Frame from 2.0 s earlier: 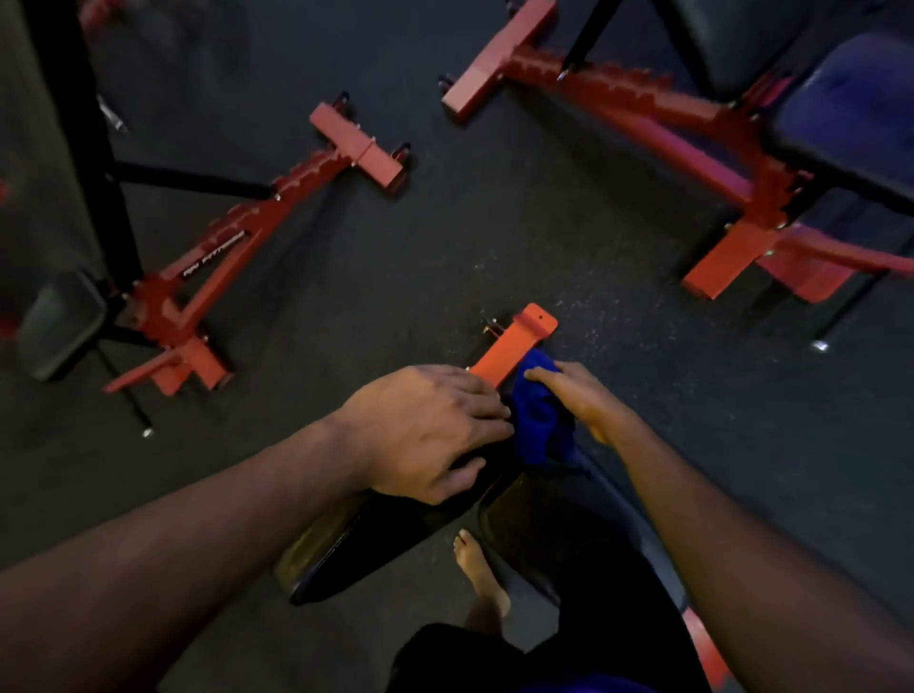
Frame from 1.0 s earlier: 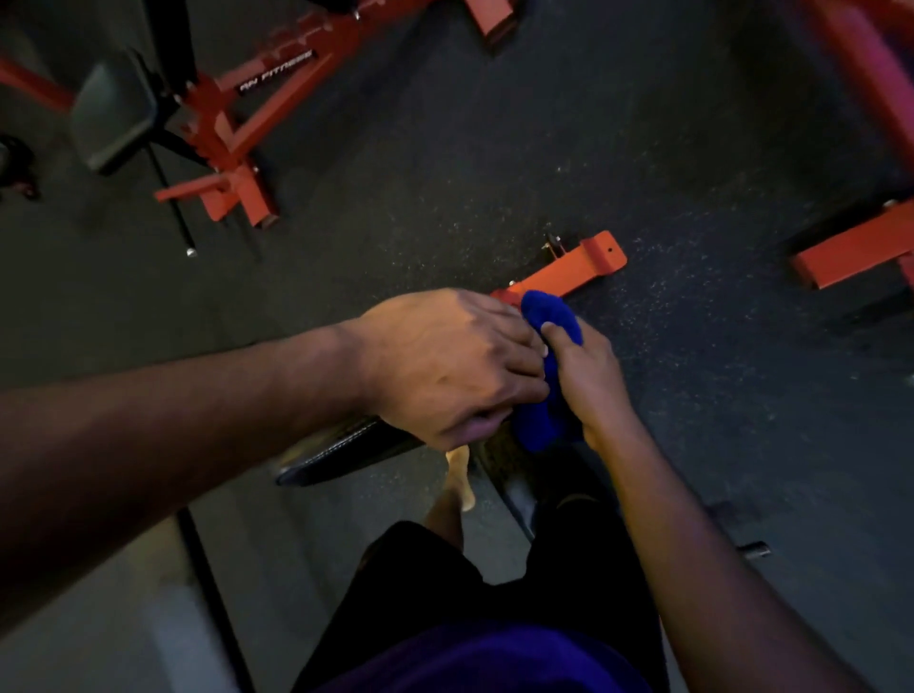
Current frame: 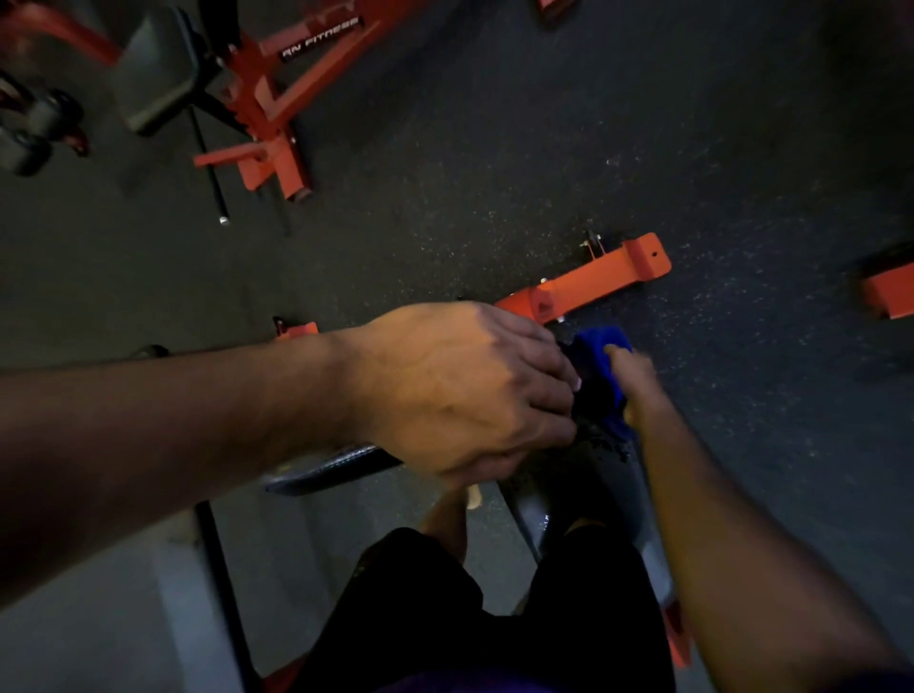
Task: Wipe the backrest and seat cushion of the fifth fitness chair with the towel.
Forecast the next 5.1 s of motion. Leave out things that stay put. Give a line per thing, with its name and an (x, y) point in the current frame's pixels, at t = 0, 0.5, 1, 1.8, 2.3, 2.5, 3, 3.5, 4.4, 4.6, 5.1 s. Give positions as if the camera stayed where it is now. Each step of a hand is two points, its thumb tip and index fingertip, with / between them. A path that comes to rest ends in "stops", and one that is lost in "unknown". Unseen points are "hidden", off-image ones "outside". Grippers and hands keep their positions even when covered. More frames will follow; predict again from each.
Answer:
blue towel: (603, 377) (613, 386) (603, 494) (348, 668) (282, 670) (251, 648) (175, 545) (219, 432) (336, 443) (299, 441) (360, 436)
left hand: (525, 435)/(561, 415) (534, 439)/(559, 423) (519, 463)/(552, 423) (359, 530)/(420, 462) (341, 536)/(394, 492) (327, 530)/(383, 511) (268, 524)/(355, 510) (234, 490)/(314, 524) (268, 415)/(254, 482) (275, 420)/(255, 484) (267, 427)/(247, 490)
right hand: (592, 356)/(589, 364) (593, 354)/(583, 352) (596, 456)/(589, 417) (367, 652)/(368, 632) (302, 671)/(311, 657) (267, 659)/(287, 638) (180, 575)/(210, 537) (213, 490)/(263, 468) (329, 481)/(363, 469) (293, 488)/(323, 483) (362, 478)/(386, 465)

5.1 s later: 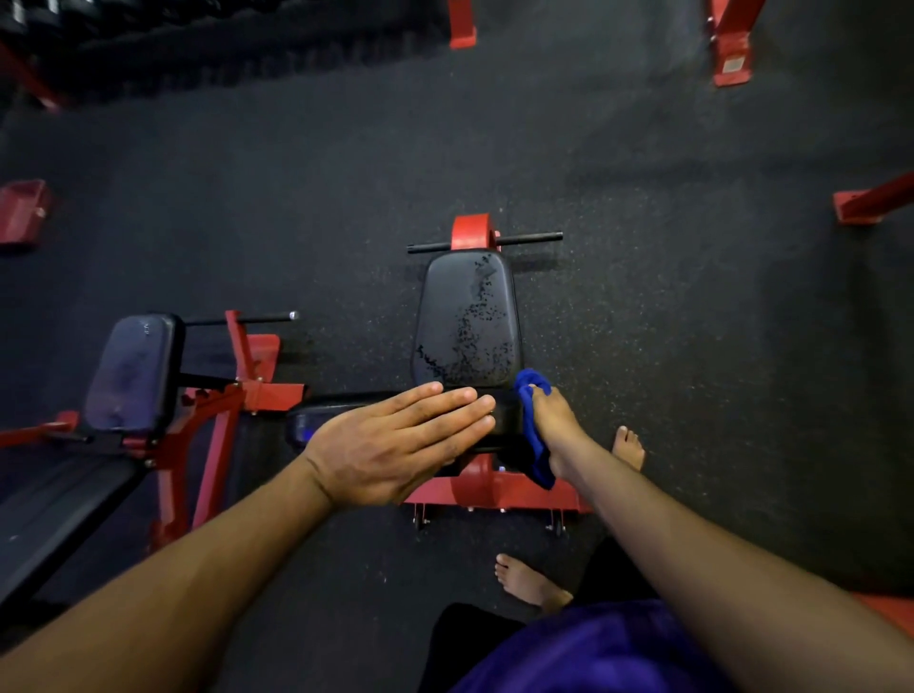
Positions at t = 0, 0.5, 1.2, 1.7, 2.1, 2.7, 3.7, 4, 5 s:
blue towel: (533, 424) (531, 440) (593, 446) (525, 424) (535, 435) (536, 430) (582, 369) (554, 367) (463, 392)
left hand: (441, 446)/(482, 405) (445, 448)/(481, 404) (514, 459)/(526, 428) (514, 449)/(526, 426) (514, 446)/(524, 424) (523, 446)/(525, 421) (519, 398)/(501, 379) (438, 327)/(427, 337) (431, 356)/(425, 364)
right hand: (529, 388)/(522, 393) (530, 390)/(524, 382) (597, 404)/(588, 410) (524, 394)/(522, 406) (530, 396)/(523, 408) (529, 402)/(516, 413) (557, 347)/(553, 352) (529, 352)/(531, 362) (444, 385)/(454, 389)

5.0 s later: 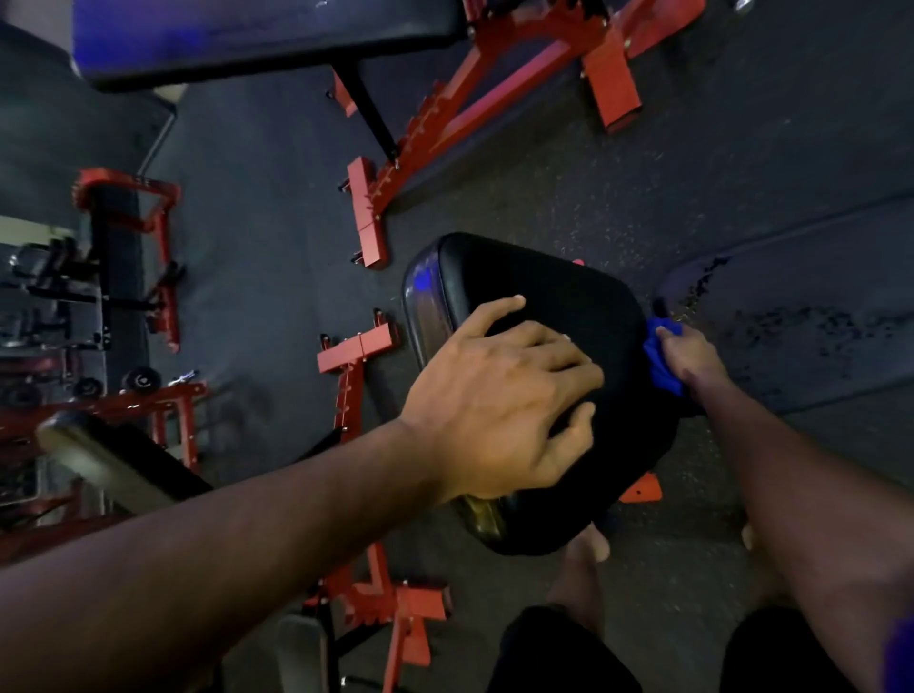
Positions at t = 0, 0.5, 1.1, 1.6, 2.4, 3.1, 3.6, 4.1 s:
blue towel: (663, 357) (657, 324) (639, 293) (685, 391) (796, 548) (559, 600) (560, 345) (483, 252)
left hand: (583, 403)/(587, 378) (580, 397)/(580, 381) (578, 396)/(581, 378) (581, 395)/(586, 378) (408, 335)/(394, 277) (432, 390)/(383, 327) (436, 380)/(391, 322) (435, 387)/(393, 328)
right hand: (660, 331)/(665, 340) (653, 315)/(654, 328) (638, 282)/(637, 285) (677, 364)/(666, 361) (798, 497)/(756, 480) (574, 556)/(561, 484) (551, 312)/(554, 274) (480, 229)/(481, 198)

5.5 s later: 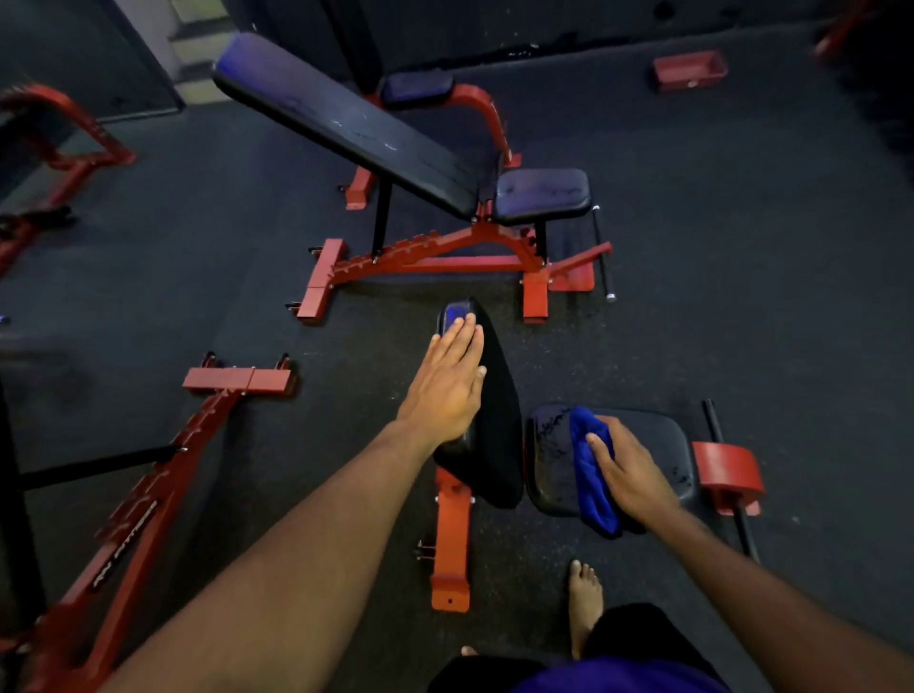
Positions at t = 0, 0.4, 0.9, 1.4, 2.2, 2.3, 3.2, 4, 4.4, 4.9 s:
blue towel: (593, 469) (579, 500) (544, 422) (510, 394) (515, 460) (513, 444) (558, 467) (528, 453) (524, 457) (519, 460)
left hand: (478, 365)/(473, 323) (509, 395)/(503, 339) (491, 351)/(491, 325) (501, 365)/(511, 345) (499, 371)/(494, 357) (499, 370)/(495, 357) (520, 421)/(517, 409) (519, 427)/(510, 423) stops
right hand: (590, 442)/(585, 431) (589, 465)/(578, 449) (556, 395)/(550, 396) (515, 389)/(513, 374) (519, 434)/(516, 421) (521, 424)/(521, 419) (565, 448)/(565, 439) (524, 446)/(525, 443) (523, 444)/(524, 447) (517, 451)/(518, 441)

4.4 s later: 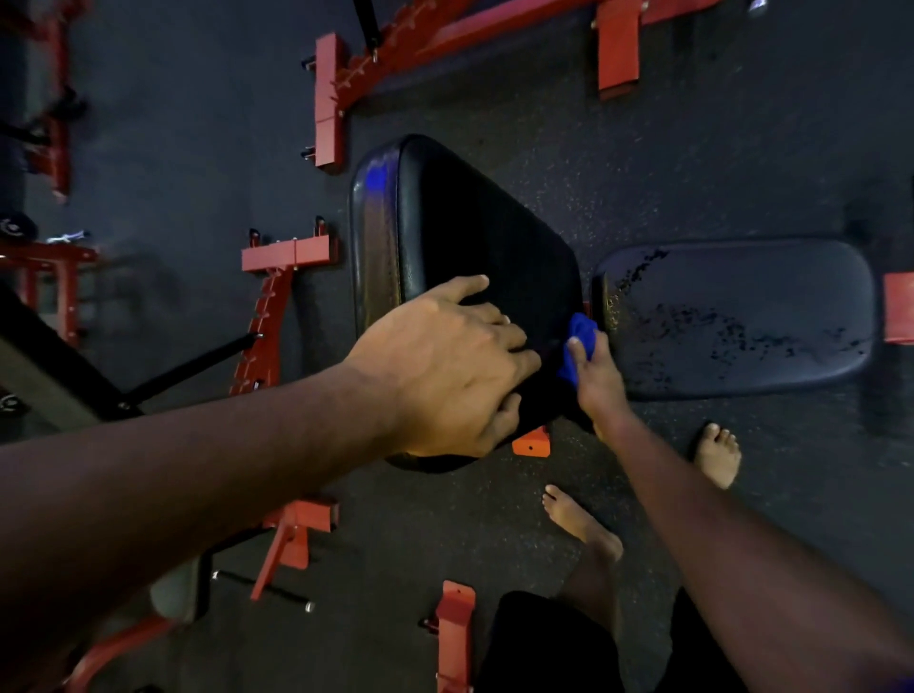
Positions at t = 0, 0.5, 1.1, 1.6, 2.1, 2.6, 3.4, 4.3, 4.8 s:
blue towel: (577, 351) (558, 380) (548, 246) (572, 251) (588, 255) (569, 222) (821, 465) hidden outside
left hand: (521, 395)/(526, 356) (521, 393)/(521, 356) (520, 388)/(518, 362) (521, 383)/(510, 363) (520, 385)/(513, 362) (522, 389)/(526, 356) (545, 408)/(544, 346) outside (811, 530)/(786, 500)
right hand: (574, 338)/(579, 335) (553, 371)/(559, 347) (538, 231)/(549, 220) (563, 249)/(577, 241) (577, 253)/(581, 261) (562, 224)/(574, 227) (786, 439)/(816, 401) unknown

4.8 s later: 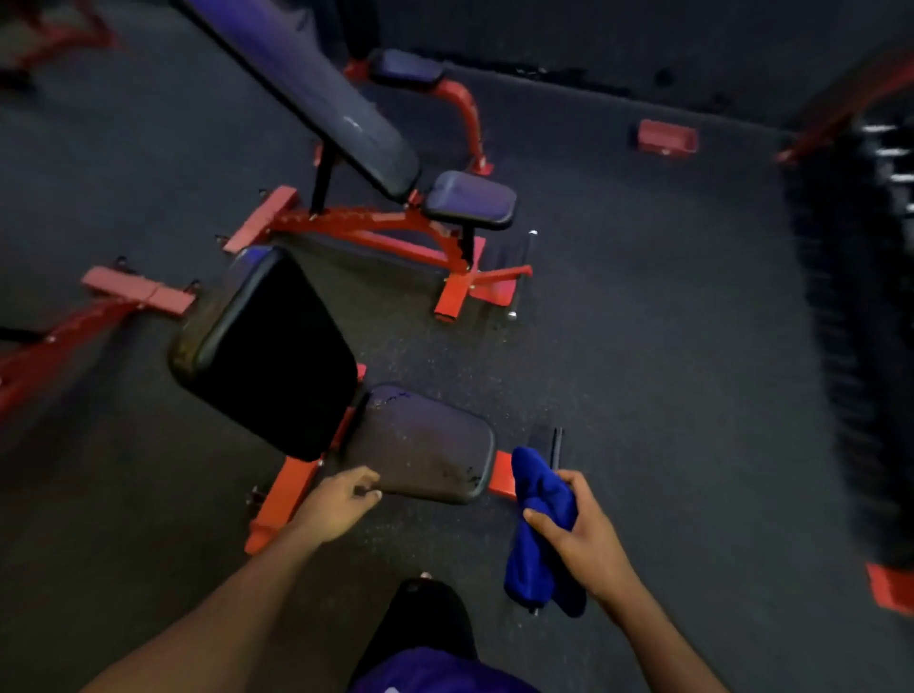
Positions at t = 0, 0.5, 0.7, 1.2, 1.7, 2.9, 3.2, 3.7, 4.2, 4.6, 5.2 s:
blue towel: (541, 532) (528, 452) (547, 436) (642, 436) (634, 467) (449, 412) (411, 395) (445, 397) (446, 404) (402, 386) (471, 412)
left hand: (374, 502)/(373, 491) (362, 525)/(359, 519) (382, 529)/(376, 524) (568, 551)/(536, 539) (557, 601)/(512, 596) (418, 431)/(388, 437) stops
right hand: (525, 517)/(541, 481) (514, 453)/(515, 428) (535, 436)/(530, 416) (624, 439)/(617, 421) (616, 463)/(607, 445) (443, 408)/(427, 399) (402, 390)/(389, 384) (436, 403)/(418, 387) (430, 397)/(418, 391) (393, 384)/(383, 379) (453, 408)/(442, 399)

